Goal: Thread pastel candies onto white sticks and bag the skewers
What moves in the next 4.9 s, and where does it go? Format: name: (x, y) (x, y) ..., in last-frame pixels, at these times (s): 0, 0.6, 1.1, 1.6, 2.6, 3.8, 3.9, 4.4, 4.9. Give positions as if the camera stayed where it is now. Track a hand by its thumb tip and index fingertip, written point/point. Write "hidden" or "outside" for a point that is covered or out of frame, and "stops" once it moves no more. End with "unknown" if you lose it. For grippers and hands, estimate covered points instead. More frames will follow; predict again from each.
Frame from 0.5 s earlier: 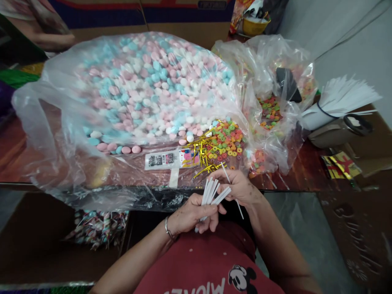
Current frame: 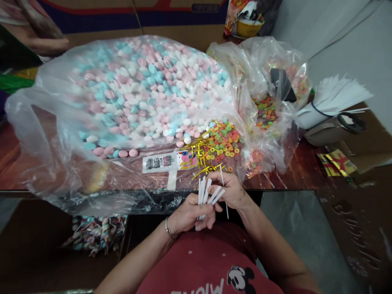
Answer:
bundle of white sticks: (205, 198) (204, 197) (200, 193) stops
single white stick: (224, 192) (220, 192) (221, 189) (221, 188) (222, 189) (216, 180) (215, 181) (219, 179) (224, 185)
left hand: (213, 206)/(220, 212) (211, 203)/(215, 210) (210, 196)/(213, 205) (211, 192)/(210, 202) (208, 190)/(211, 196) (206, 188)/(208, 201) (207, 189)/(207, 200) (215, 195)/(212, 195) (209, 192)/(209, 199)
right hand: (207, 189)/(207, 187) (207, 180)/(206, 186) (208, 176)/(206, 181) (210, 175)/(208, 180) (208, 175)/(207, 179) (202, 181)/(201, 180) (201, 181)/(201, 181) (204, 179)/(206, 184) (211, 174)/(208, 179)

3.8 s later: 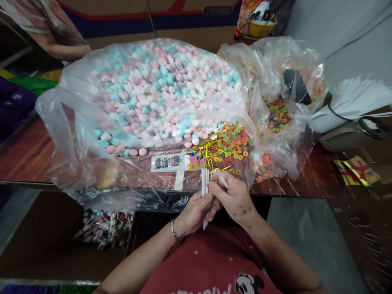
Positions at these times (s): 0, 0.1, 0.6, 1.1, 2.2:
single white stick: (224, 183) (223, 185) (228, 182) (232, 189) (236, 180)
left hand: (214, 191)/(215, 204) (215, 193)/(214, 203) (223, 198)/(219, 198) (217, 195)/(216, 203) (222, 195)/(220, 203)
right hand: (210, 183)/(209, 183) (208, 184)/(209, 184) (212, 182)/(213, 187) (219, 177)/(216, 182) (219, 179)/(222, 179)

